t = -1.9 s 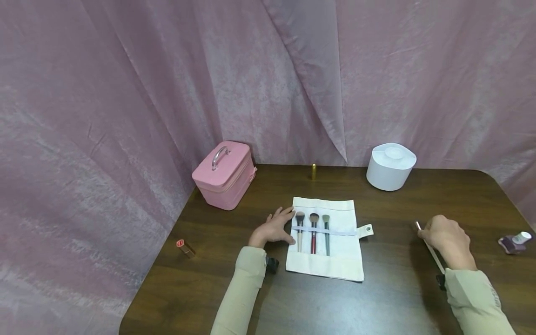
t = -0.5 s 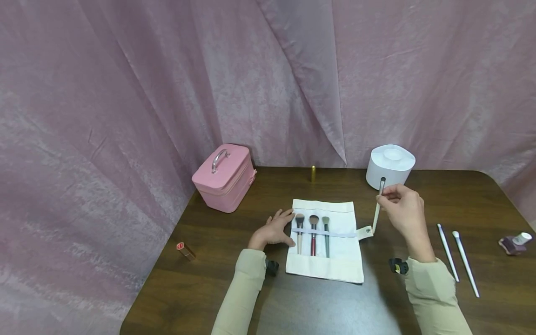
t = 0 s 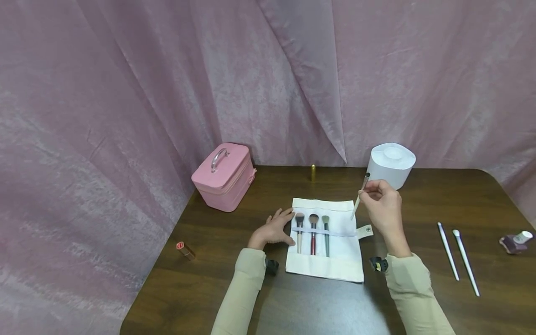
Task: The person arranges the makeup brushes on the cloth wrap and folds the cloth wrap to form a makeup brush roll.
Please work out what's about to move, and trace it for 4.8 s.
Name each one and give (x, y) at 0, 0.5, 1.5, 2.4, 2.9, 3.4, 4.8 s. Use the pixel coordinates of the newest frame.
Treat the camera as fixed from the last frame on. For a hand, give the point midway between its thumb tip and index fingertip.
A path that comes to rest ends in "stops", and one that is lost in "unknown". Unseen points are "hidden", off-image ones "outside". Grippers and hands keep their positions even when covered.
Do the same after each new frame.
cream-handled makeup brush with dark tip: (360, 195) (346, 201) (339, 208) (336, 219) (335, 225) (336, 230) (337, 239)
right hand: (360, 190) (345, 194) (339, 198) (334, 209) (332, 216) (333, 219) (338, 225)

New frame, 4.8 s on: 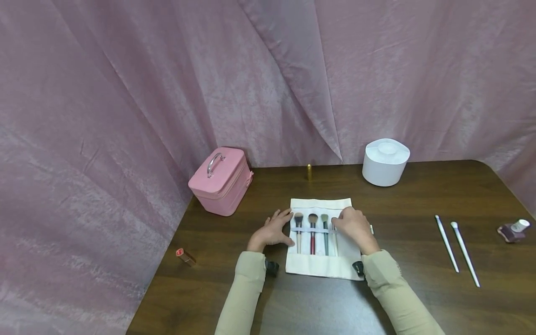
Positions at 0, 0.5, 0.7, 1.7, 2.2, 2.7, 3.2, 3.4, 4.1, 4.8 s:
slim lavender makeup brush: (447, 243) (447, 243) (447, 243) (447, 243) (447, 243) (445, 239) (443, 236) (443, 235) (417, 208) (390, 192)
right hand: (335, 223) (340, 210) (348, 208) (400, 210) (430, 223) unknown

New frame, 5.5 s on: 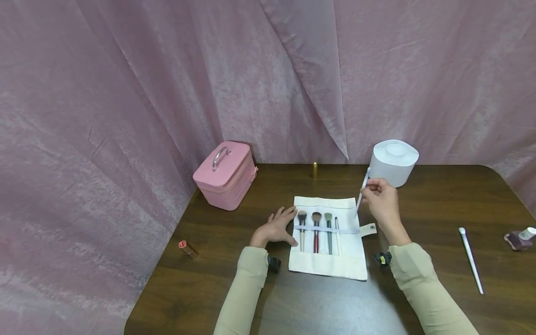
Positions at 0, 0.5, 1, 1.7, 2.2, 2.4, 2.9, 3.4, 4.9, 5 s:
slim lavender makeup brush: (363, 191) (345, 199) (343, 204) (345, 212) (345, 217) (345, 218) (346, 222) (347, 226) (348, 237) (348, 237)
right hand: (360, 187) (344, 193) (341, 198) (342, 203) (341, 207) (341, 207) (344, 209) (343, 214) (347, 225) (347, 225)

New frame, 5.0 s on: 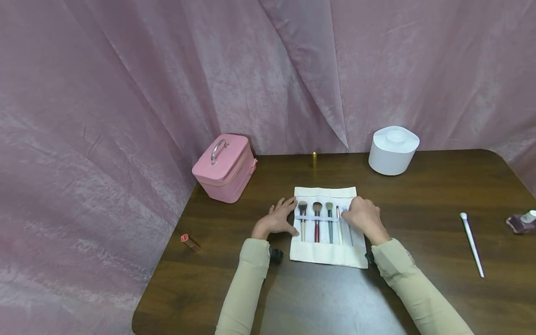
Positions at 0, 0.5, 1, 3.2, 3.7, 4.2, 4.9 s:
white makeup brush with white bristles: (472, 245) (472, 245) (472, 245) hidden hidden (449, 220) (407, 190)
right hand: (347, 215) (345, 212) (356, 195) unknown

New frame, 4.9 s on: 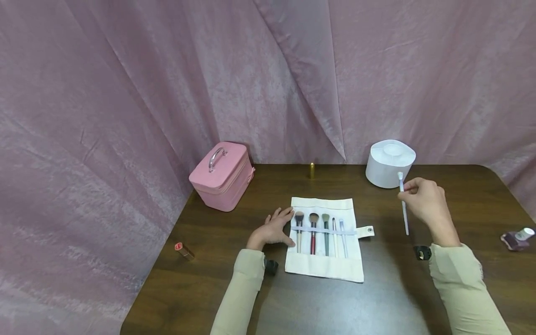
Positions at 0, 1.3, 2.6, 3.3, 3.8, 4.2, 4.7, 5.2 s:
white makeup brush with white bristles: (404, 203) (359, 200) (352, 217) (352, 228) (351, 238) stops
right hand: (399, 192) (357, 194) (348, 206) (346, 212) (347, 221) (347, 227) (346, 230) (345, 225)

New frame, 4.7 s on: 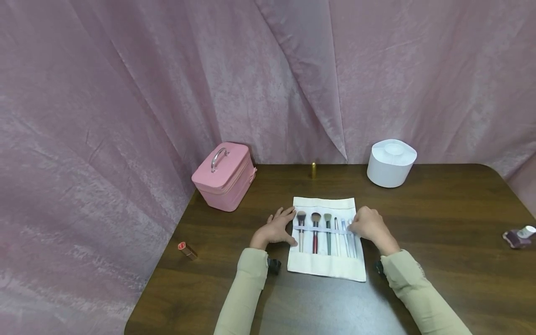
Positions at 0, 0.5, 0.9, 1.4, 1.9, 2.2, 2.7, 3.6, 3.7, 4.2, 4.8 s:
right hand: (348, 229) (347, 224) (343, 218) (313, 239) (297, 271) (301, 275) (312, 278) (344, 271) (348, 272) (364, 265) (363, 258)

